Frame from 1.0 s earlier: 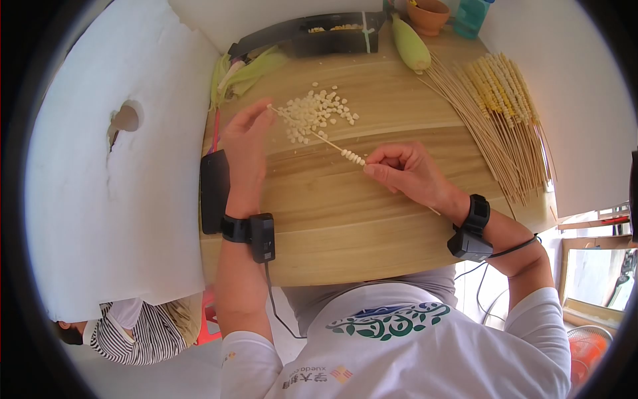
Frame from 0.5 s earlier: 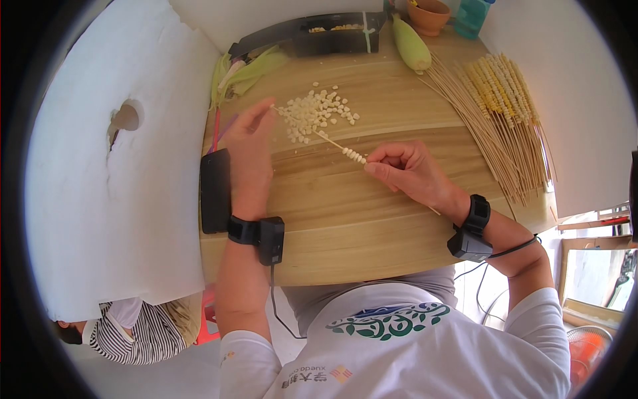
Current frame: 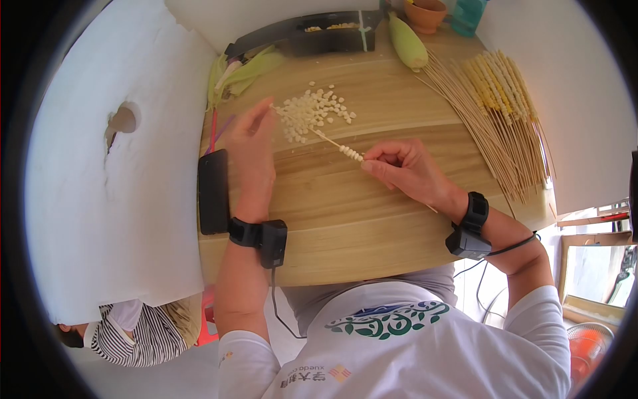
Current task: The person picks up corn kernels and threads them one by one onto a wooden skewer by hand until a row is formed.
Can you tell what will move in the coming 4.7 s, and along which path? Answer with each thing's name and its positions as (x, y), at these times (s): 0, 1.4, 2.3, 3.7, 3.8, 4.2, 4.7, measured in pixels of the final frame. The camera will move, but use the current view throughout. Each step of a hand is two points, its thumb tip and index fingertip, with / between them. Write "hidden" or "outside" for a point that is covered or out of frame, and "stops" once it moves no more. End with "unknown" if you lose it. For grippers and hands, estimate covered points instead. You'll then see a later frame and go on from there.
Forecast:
left hand: (273, 112)/(268, 100) (264, 110)/(270, 107) (334, 135)/(341, 128) (250, 113)/(252, 103) (250, 113)/(252, 102) (251, 111)/(255, 101) (246, 109)/(252, 99)

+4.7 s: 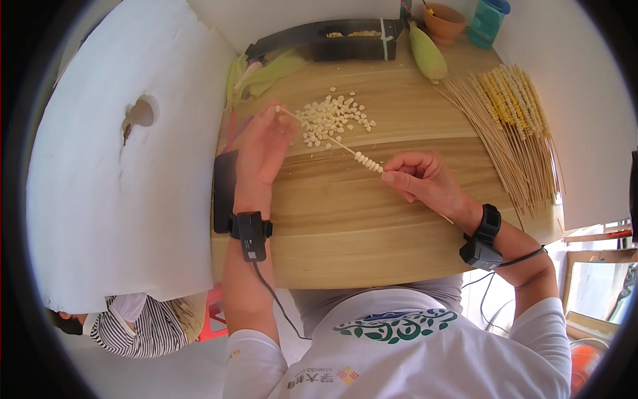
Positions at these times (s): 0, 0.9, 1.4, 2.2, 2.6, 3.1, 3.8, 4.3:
wooden skewer with corn kernels: (367, 162) hidden hidden (368, 161) (368, 158) (371, 157) (376, 149) (391, 141)
left hand: (268, 111)/(275, 102) (268, 110)/(276, 98) (268, 109)/(275, 99) (277, 108)/(281, 96) (275, 109)/(282, 101) (298, 113)/(305, 108) (353, 138)/(363, 130) (303, 119)/(303, 114)

